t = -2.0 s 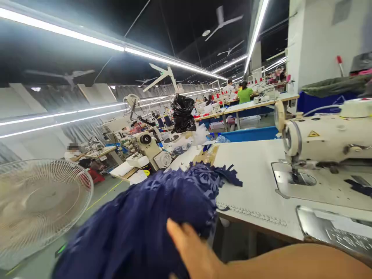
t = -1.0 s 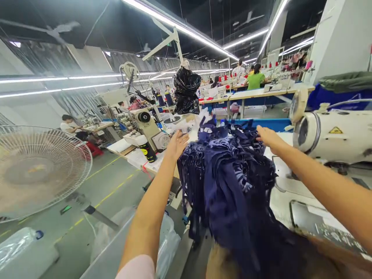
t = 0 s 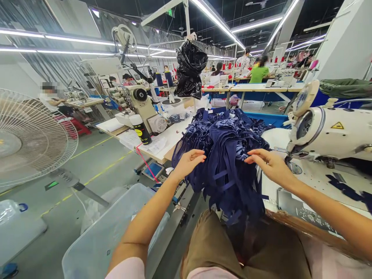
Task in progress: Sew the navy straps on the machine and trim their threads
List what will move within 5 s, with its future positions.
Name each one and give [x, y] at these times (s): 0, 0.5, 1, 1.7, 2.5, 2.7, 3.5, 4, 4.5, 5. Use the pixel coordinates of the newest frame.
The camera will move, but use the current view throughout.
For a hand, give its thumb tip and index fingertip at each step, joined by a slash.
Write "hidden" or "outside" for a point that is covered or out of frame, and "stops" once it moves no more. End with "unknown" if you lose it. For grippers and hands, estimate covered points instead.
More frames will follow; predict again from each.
bundle of navy lace garments: [224, 155] [218, 153] [220, 155] [218, 150] [225, 148] [224, 148] [225, 152] [226, 151] [227, 152] [221, 136]
navy lace bra with straps: hidden hidden hidden hidden hidden hidden [202, 133] [195, 138] [185, 141] [195, 146]
left hand: [204, 157]/[205, 153] [261, 209]/[252, 177] [234, 195]/[243, 192] [212, 161]/[220, 149] [212, 142]/[217, 141] [203, 129]/[206, 130] [200, 132]/[192, 118] [179, 124]/[180, 128] [166, 125]/[163, 129] [153, 126]/[151, 127]
right hand: [250, 157]/[247, 156] [229, 166]/[228, 161] [252, 137]/[247, 129] [247, 87]/[243, 80] [249, 82]/[249, 77] [249, 84]/[250, 78] [247, 87]/[247, 82] [251, 89]/[250, 81] [257, 94]/[256, 85] [198, 188]/[193, 188]

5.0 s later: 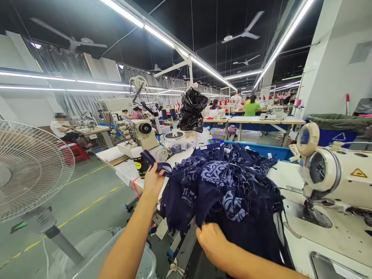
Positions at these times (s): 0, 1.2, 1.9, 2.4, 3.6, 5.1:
navy lace bra with straps: [201, 186] [263, 195] [271, 189] [267, 185] [260, 184] [273, 189]
left hand: [156, 162]/[155, 164] [327, 246]/[327, 261] outside/[348, 278] [307, 219]/[308, 222] [297, 208]/[289, 205] [312, 234]/[315, 237]

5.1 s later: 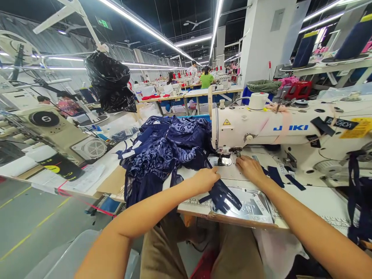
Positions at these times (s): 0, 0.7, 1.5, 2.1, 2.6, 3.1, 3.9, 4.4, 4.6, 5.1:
left hand: [212, 181]/[215, 182] [218, 196]/[215, 197] [217, 175]/[222, 172] [217, 179]/[220, 177] [218, 177]/[221, 175] [218, 176]/[222, 173] [215, 171]/[220, 164] [217, 170]/[220, 163] stops
right hand: [237, 163]/[239, 166] [236, 163]/[239, 164] [233, 166]/[235, 168] [223, 163]/[226, 167] [225, 163]/[226, 167] [229, 168]/[222, 167] [233, 165]/[221, 163] stops

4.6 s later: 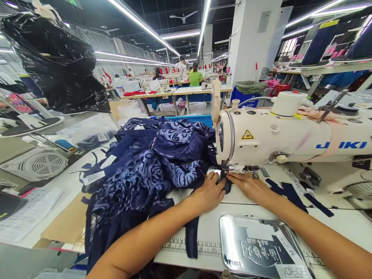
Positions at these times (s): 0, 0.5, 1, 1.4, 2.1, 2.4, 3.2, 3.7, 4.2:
left hand: [224, 191]/[225, 180] [225, 189]/[225, 177] [225, 190]/[225, 178] [213, 188]/[225, 187] [215, 186]/[224, 184] [217, 185]/[224, 183] [214, 189]/[225, 185] [210, 188]/[224, 183] [210, 188]/[223, 181]
right hand: [241, 182]/[226, 177] [240, 181]/[226, 176] [239, 179]/[226, 175] [237, 182]/[229, 176] [232, 185]/[225, 180] [234, 183]/[226, 182] [231, 187]/[225, 186] stops

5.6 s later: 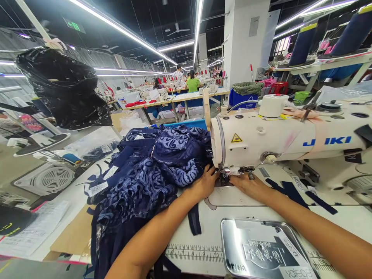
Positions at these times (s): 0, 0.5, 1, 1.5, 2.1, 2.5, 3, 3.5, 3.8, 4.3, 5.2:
short navy strap piece: hidden hidden hidden [275, 185] [275, 183] [262, 186] [246, 189] [247, 189] [242, 188] [233, 185] [229, 190]
left hand: [212, 179]/[221, 173] [212, 178]/[221, 174] [213, 175]/[221, 171] [196, 209]/[205, 208] [221, 237]/[226, 249] [226, 197]/[223, 201] [233, 201]/[234, 195] [219, 209]/[218, 209] [227, 207]/[226, 207] [225, 210]/[230, 205] [225, 206]/[229, 204]
right hand: [232, 178]/[232, 183] [232, 178]/[230, 181] [231, 177]/[230, 180] [231, 178]/[231, 176] [275, 175]/[274, 180] [258, 188]/[254, 193] [250, 196]/[249, 198] [254, 193]/[249, 197] [243, 189]/[245, 193] [237, 184]/[236, 189] [231, 190]/[231, 195]

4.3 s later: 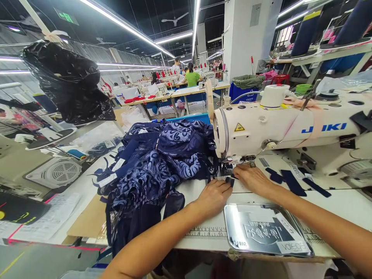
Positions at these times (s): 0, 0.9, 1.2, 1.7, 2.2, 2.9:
short navy strap piece: [234, 175] [230, 179] [229, 178] [228, 173] [229, 172] [225, 170]
left hand: [227, 196]/[232, 192] [227, 193]/[231, 192] [228, 192]/[230, 188] [227, 188]/[231, 183] [228, 185]/[232, 179] [214, 180]/[223, 178]
right hand: [238, 174]/[237, 178] [232, 179]/[233, 183] [238, 181]/[230, 181] [241, 175]/[228, 173] [243, 174]/[229, 171] [234, 176]/[227, 175]

